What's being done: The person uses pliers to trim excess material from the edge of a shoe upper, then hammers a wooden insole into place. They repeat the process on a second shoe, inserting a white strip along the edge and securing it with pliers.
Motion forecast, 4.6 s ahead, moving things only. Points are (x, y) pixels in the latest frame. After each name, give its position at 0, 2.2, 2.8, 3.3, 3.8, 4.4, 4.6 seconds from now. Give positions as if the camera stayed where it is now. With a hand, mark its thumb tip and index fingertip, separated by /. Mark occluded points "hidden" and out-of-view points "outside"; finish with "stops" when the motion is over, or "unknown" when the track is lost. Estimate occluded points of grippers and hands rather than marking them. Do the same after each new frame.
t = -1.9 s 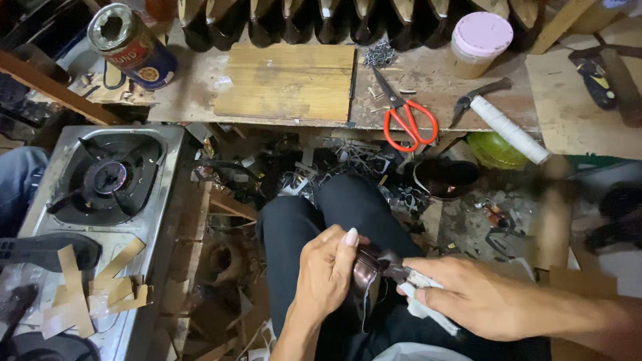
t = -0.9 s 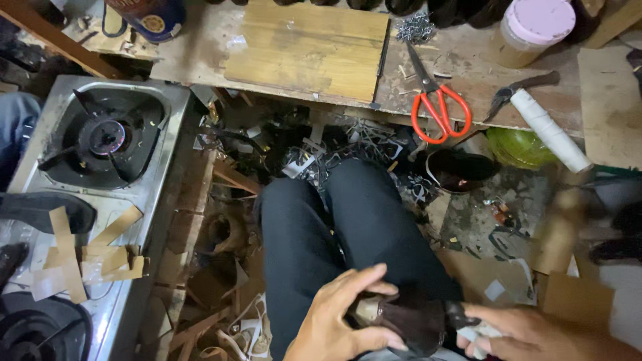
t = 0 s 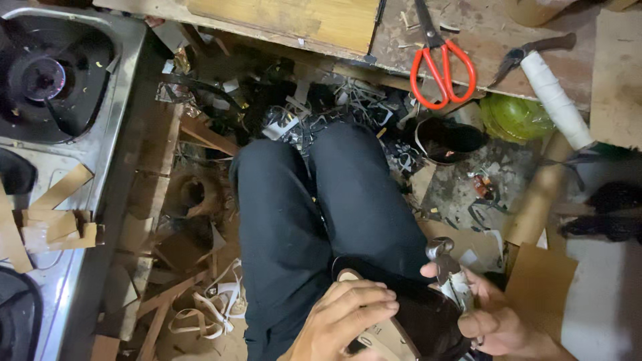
dark brown shoe on a wooden last: (411, 319) (109, 146) (318, 161) (319, 161) (327, 156) (332, 151) (331, 152)
pliers with white-wrapped handles: (453, 281) (385, 211) (333, 211) (321, 202) (331, 198) (344, 186) (355, 184)
left hand: (387, 355)/(388, 304) (124, 215)/(68, 161) (279, 199)/(276, 170) (282, 203)/(283, 177) (300, 189)/(306, 161) (314, 178)/(317, 152) (319, 181)/(322, 149)
right hand: (468, 325)/(431, 272) (386, 222)/(366, 213) (333, 221)/(318, 204) (348, 222)/(325, 187) (348, 217)/(329, 184) (365, 200)/(355, 171) (361, 197)/(350, 166)

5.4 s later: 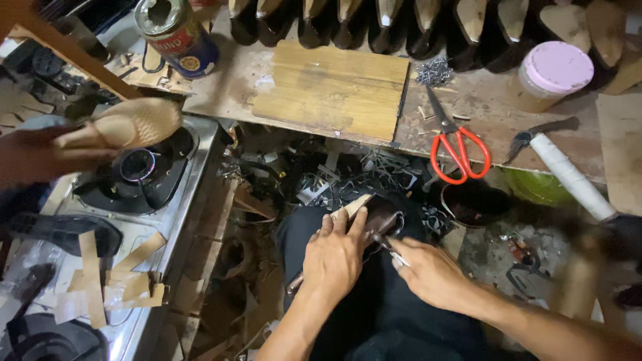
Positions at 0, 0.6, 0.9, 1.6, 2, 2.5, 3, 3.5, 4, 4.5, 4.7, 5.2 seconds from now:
dark brown shoe on a wooden last: (363, 223) (370, 223) (369, 221) (372, 223) (363, 229) (354, 237) (358, 235) stops
pliers with white-wrapped handles: (391, 253) (406, 241) (401, 232) (432, 247) (393, 241) (359, 290) (355, 285) (371, 284) (389, 279) (377, 260) (374, 257) (379, 289)
left hand: (363, 236)/(358, 206) (364, 240)/(360, 211) (373, 229)/(362, 206) (362, 233)/(360, 198) (357, 235)/(356, 207) (318, 269)/(318, 244) (330, 271)/(326, 244) (333, 258)/(327, 234) (330, 271)/(328, 226) stops
right hand: (400, 267)/(394, 249) (406, 249)/(402, 229) (417, 254)/(409, 224) (410, 246)/(412, 242) (393, 248)/(404, 253) (372, 303)/(351, 272) (371, 304)/(358, 268) (375, 297)/(364, 271) (369, 273)/(377, 267) (378, 268)/(384, 267) (376, 267)/(387, 267) (365, 284)/(374, 277)

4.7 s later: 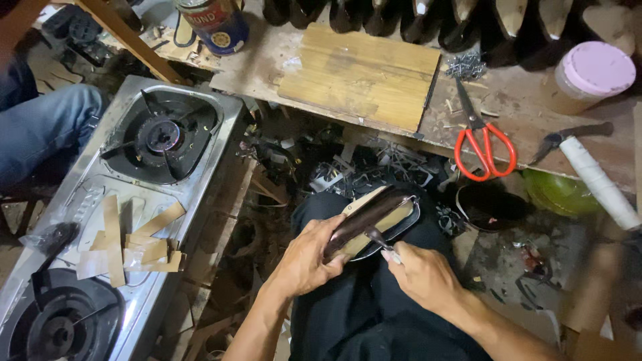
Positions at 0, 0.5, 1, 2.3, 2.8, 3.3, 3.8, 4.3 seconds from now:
dark brown shoe on a wooden last: (371, 223) (371, 223) (370, 221) (366, 219) (371, 220) (385, 222) stops
pliers with white-wrapped handles: (387, 250) (391, 281) (366, 269) (404, 288) (380, 266) (381, 264) (402, 260) (411, 236)
left hand: (344, 261)/(340, 214) (343, 261)/(341, 215) (341, 263)/(339, 215) (343, 260)/(341, 220) (340, 264)/(348, 230) (359, 253)/(361, 217) (359, 252)/(372, 215) (361, 247)/(372, 210)
right hand: (389, 260)/(400, 261) (377, 275)/(386, 269) (370, 277)/(381, 273) (400, 298)/(398, 302) (385, 276)/(374, 244) (390, 279)/(391, 260) (399, 266)/(390, 258) (436, 251)/(414, 223)

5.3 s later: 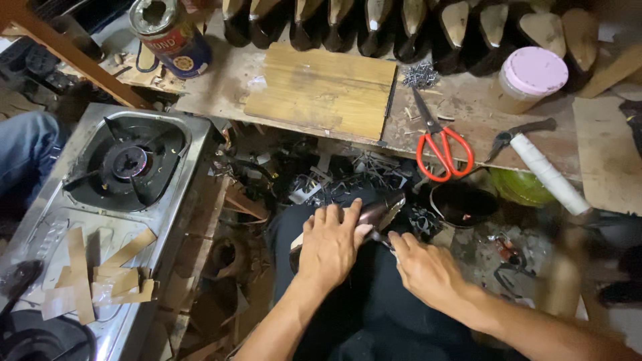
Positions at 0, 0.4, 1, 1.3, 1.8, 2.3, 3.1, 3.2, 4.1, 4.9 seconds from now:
dark brown shoe on a wooden last: (363, 219) (367, 220) (367, 217) (348, 224) (345, 221) (343, 221) (352, 299) (356, 296) (409, 298) (100, 184)
pliers with white-wrapped handles: (386, 243) (418, 246) (407, 234) (393, 228) (392, 270) (383, 243) (396, 276) (394, 278) (427, 259) (414, 250)
left hand: (365, 232)/(355, 202) (356, 237)/(355, 195) (355, 233)/(358, 191) (312, 249)/(309, 218) (298, 256)/(301, 228) (298, 251)/(298, 229) (320, 289)/(336, 231) (329, 286)/(344, 235) (373, 321)/(389, 305) (145, 223)/(72, 202)
right hand: (399, 259)/(392, 232) (395, 244)/(400, 236) (397, 239)/(400, 243) (387, 237)/(395, 238) (364, 260)/(363, 250) (381, 249)/(389, 251) (393, 283)/(384, 281) (391, 283)/(382, 280) (416, 265)/(407, 252) (402, 258)/(398, 247)

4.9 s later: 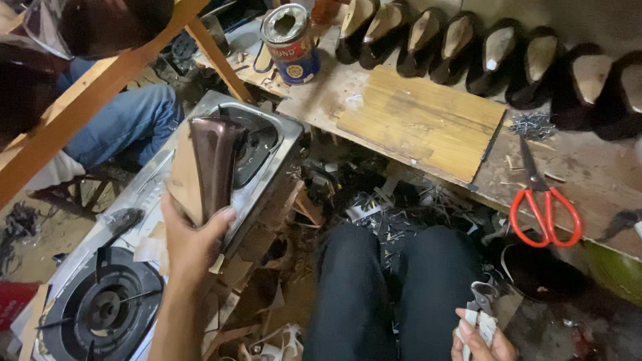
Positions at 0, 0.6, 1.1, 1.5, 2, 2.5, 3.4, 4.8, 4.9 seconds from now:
dark brown shoe on a wooden last: (206, 170) (192, 145) (378, 334) outside outside outside outside outside outside
pliers with white-wrapped handles: (478, 319) (462, 320) (490, 320) outside outside outside outside (461, 360) outside
left hand: (231, 215)/(180, 180) (221, 177)/(146, 136) (377, 315)/(333, 252) (396, 287)/(414, 307) (424, 301)/(437, 322) (421, 303)/(435, 326) (415, 302)/(427, 309) (443, 335)/(446, 303) (446, 343)/(447, 309)
right hand: (462, 323)/(459, 308) (440, 312)/(445, 297) (476, 323)/(479, 291) outside outside outside outside outside/(468, 324) outside/(473, 331)

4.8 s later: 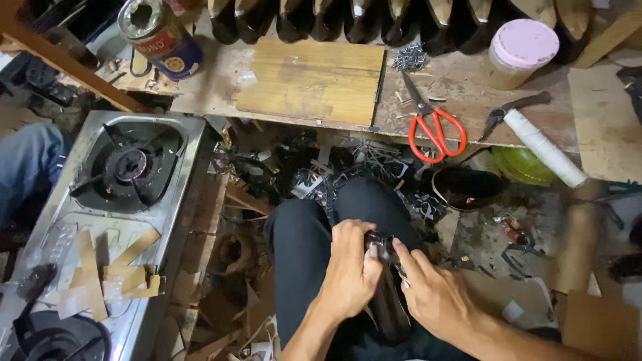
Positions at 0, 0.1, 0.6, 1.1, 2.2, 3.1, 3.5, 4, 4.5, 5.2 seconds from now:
dark brown shoe on a wooden last: (384, 286) (387, 287) (386, 292) (389, 298) (370, 294) (318, 251) (318, 254) (319, 256) (313, 257) (345, 222)
pliers with white-wrapped handles: (399, 269) (404, 272) (400, 278) (404, 279) (392, 280) (330, 276) (327, 285) (332, 299) (325, 307) (397, 314)
left hand: (373, 252)/(370, 226) (378, 258)/(372, 231) (373, 264)/(379, 237) (374, 274)/(381, 240) (324, 235)/(343, 238) (301, 257)/(290, 230) (299, 266)/(292, 240) (305, 277)/(298, 248) (301, 282)/(298, 259) (324, 261)/(304, 216)
right hand: (404, 283)/(397, 237) (409, 284)/(401, 242) (407, 293)/(404, 252) (407, 288)/(414, 280) (387, 289)/(397, 288) (340, 278)/(327, 243) (343, 302)/(328, 256) (341, 310)/(334, 272) (334, 315)/(325, 278) (450, 202)/(455, 181)

